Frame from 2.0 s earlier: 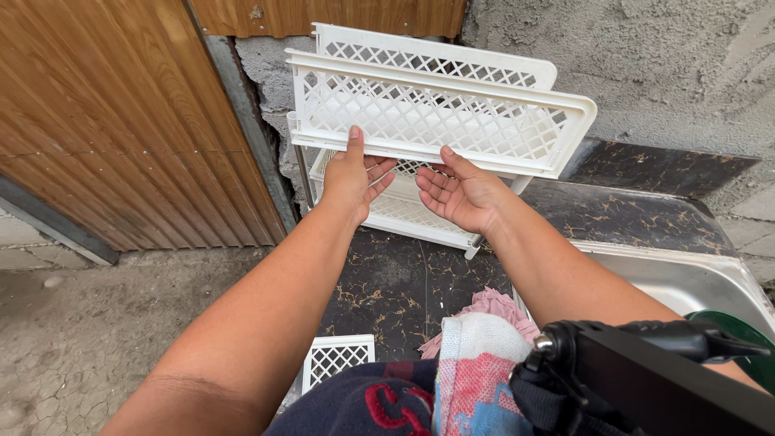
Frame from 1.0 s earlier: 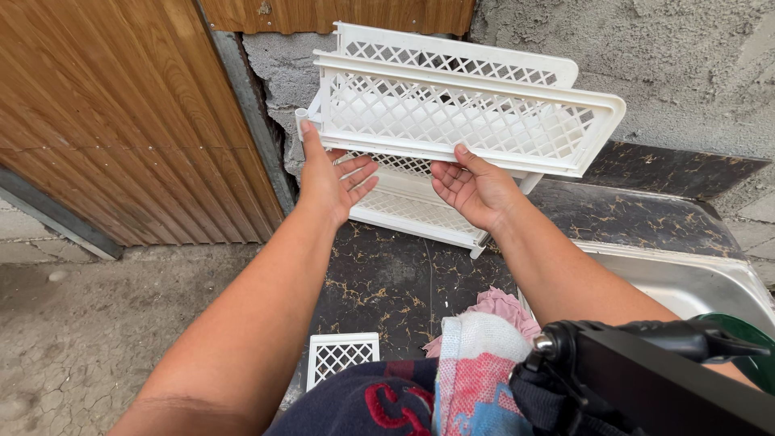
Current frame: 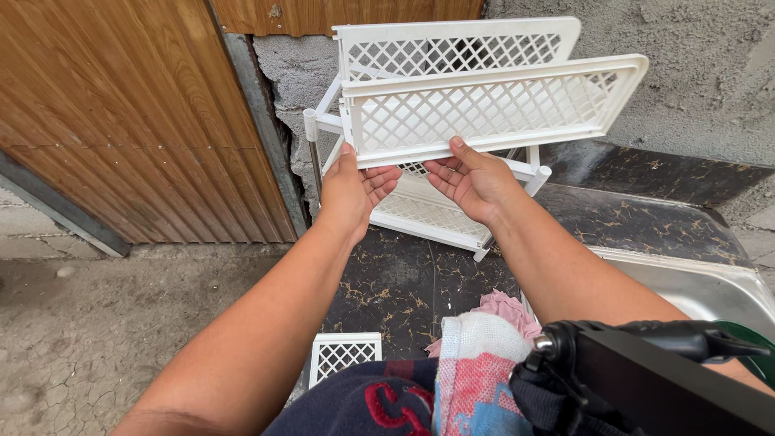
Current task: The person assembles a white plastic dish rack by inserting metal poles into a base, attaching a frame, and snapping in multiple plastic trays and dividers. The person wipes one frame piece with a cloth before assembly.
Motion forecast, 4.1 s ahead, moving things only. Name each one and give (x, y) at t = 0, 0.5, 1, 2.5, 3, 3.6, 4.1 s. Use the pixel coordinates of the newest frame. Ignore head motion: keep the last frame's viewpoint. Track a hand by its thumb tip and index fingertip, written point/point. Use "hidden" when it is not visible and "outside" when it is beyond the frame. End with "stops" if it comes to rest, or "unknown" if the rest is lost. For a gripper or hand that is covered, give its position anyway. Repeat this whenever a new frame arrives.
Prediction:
white plastic lattice tray: (478, 97) (404, 117) (419, 114) stops
small white lattice end panel: (345, 360) (345, 360) (345, 360) (394, 272) (406, 237) (428, 217) (424, 89)
left hand: (344, 145)/(378, 153) (436, 201)/(443, 200) (464, 210)/(463, 225) (380, 259)/(385, 243) (401, 214)/(412, 194) (327, 129)/(344, 118) (382, 83)/(392, 79)
right hand: (456, 139)/(444, 149) (453, 159)/(441, 157) (470, 222)/(445, 226) (439, 237)/(424, 248) (423, 246)/(404, 242) (481, 206)/(460, 202) (507, 101)/(511, 86)

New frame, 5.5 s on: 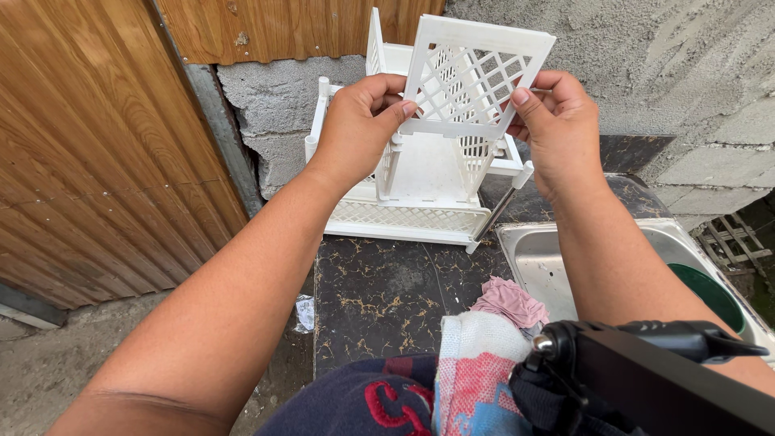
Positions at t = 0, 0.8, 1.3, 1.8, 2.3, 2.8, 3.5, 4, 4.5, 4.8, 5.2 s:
small white lattice end panel: (472, 80) (470, 85) (466, 88) (456, 93) (485, 49) (470, 65) (452, 86) stops
left hand: (413, 105)/(419, 91) (412, 110)/(416, 98) (411, 116)/(413, 103) (399, 120)/(400, 111) (423, 83)/(413, 76) (403, 94)/(386, 66) (397, 105)/(402, 101) (394, 112)/(391, 116) (393, 112)/(389, 117) (395, 115)/(392, 119) (398, 106)/(394, 109)
right hand: (518, 90)/(519, 82) (516, 94)/(518, 86) (512, 96)/(514, 88) (499, 103)/(501, 98) (508, 71)/(531, 50) (492, 92)/(499, 71) (483, 97)/(485, 71) stops

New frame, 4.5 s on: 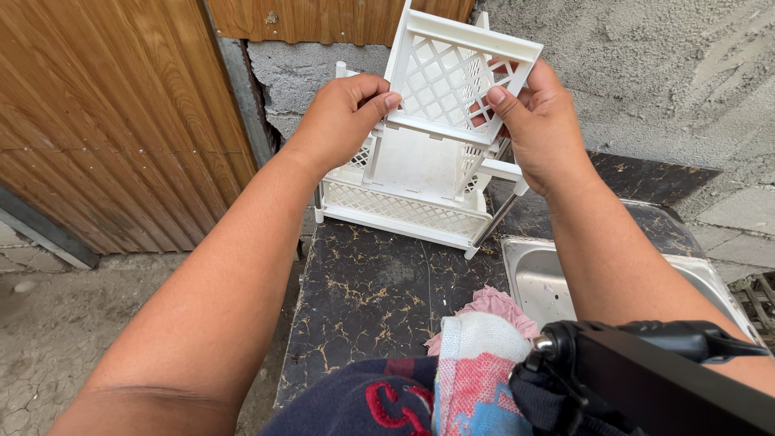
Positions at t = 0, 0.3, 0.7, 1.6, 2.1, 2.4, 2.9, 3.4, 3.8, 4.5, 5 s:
small white lattice end panel: (458, 80) (457, 83) (454, 84) (456, 92) (455, 95) (457, 95) (454, 105) (452, 99) (452, 109) (437, 140) (435, 140)
left hand: (396, 101)/(393, 106) (398, 104)/(397, 109) (401, 96)/(400, 99) (399, 2)/(416, 77) (409, 9)/(428, 63) (411, 14)/(423, 60) (414, 30)/(409, 68) (406, 25)/(429, 75) (414, 37)/(425, 71) (400, 84)/(378, 77) (391, 85)/(389, 121)
right hand: (489, 90)/(491, 68) (491, 94)/(491, 70) (489, 97)/(491, 74) (587, 23)/(488, 65) (540, 29)/(493, 66) (542, 37)/(502, 64) (538, 48)/(507, 73) (546, 52)/(483, 87) (531, 58)/(497, 86) (493, 97)/(496, 92) (505, 97)/(474, 137)

